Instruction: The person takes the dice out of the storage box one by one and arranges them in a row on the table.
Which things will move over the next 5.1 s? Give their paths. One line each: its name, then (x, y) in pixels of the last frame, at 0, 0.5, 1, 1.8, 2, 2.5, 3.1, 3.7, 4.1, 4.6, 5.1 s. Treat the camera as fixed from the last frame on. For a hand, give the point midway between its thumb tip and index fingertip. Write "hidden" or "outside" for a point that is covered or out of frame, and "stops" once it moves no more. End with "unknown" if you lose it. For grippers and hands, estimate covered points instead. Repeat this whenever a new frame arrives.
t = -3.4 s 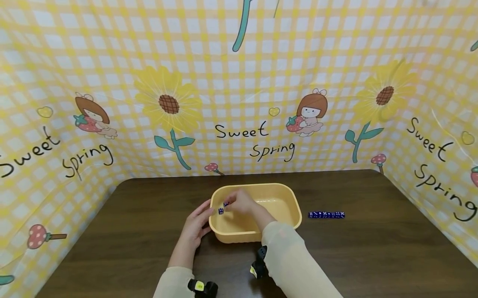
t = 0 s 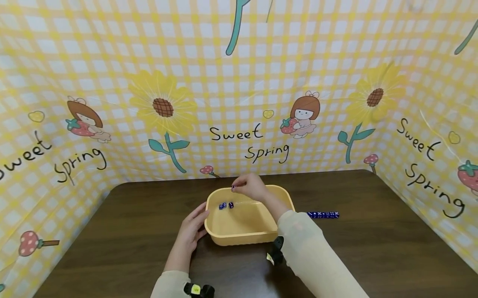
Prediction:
blue die with white pips: (233, 189) (248, 174) (269, 167) (320, 181) (330, 189) (344, 203) (345, 212) (346, 215) (347, 215) (343, 214) (342, 214)
right hand: (225, 188) (239, 174) (260, 166) (312, 180) (321, 188) (334, 201) (333, 210) (335, 213) (338, 213) (334, 213) (333, 211)

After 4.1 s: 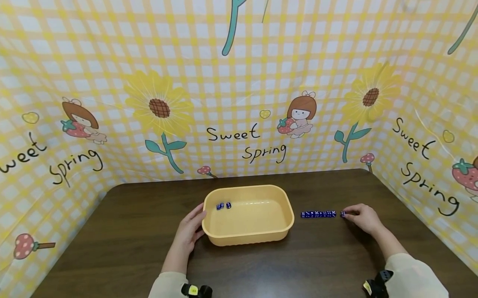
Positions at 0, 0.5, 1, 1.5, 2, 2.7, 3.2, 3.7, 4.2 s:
right hand: (335, 213) (331, 212) (330, 211) (329, 208) (330, 206) (324, 179) (307, 165) (278, 161) (246, 168)

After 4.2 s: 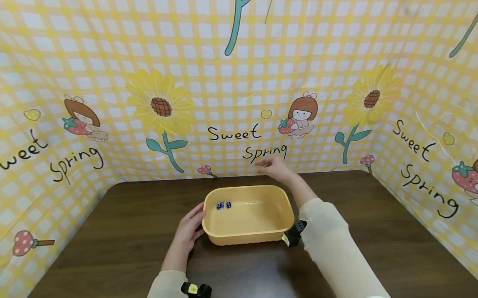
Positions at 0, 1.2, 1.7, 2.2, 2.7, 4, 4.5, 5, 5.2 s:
blue die with white pips: (229, 204) (229, 204) (229, 204) (228, 207) (227, 209) (229, 204) (242, 185) (271, 175) (287, 171)
right hand: (247, 168) (224, 201) (221, 205) (219, 207) (220, 209) (221, 205) (234, 187) (264, 176) (278, 171)

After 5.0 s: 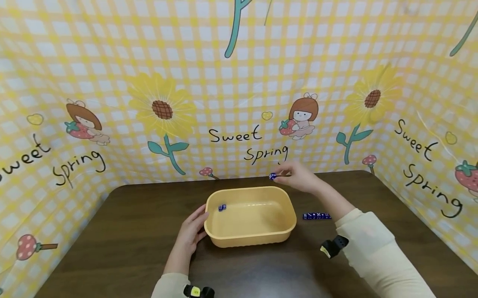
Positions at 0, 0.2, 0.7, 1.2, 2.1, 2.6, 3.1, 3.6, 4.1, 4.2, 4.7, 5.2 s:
blue die with white pips: (273, 176) (288, 172) (322, 173) (343, 188) (350, 210) (347, 213) stops
right hand: (265, 177) (279, 173) (312, 173) (333, 188) (340, 210) (337, 213) (335, 213) (335, 213) (336, 208) (336, 202) (329, 179) (314, 162)

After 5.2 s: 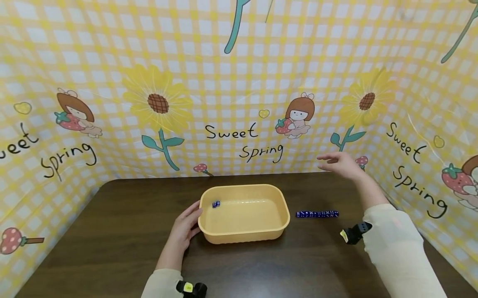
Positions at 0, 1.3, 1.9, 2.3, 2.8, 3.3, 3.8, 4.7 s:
right hand: (309, 161) (219, 182) (214, 201) (212, 203) (211, 205) (210, 209) (208, 210) (210, 202)

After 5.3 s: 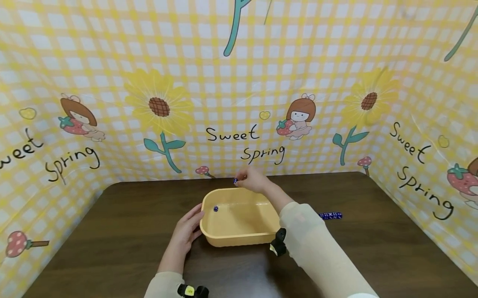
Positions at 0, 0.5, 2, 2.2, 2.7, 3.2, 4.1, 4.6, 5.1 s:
blue die with white pips: (236, 180) (254, 171) (340, 193) (341, 199) (346, 210) (344, 214) stops
right hand: (227, 183) (245, 171) (330, 193) (332, 198) (336, 211) (334, 214) (331, 213) (330, 192) (320, 174)

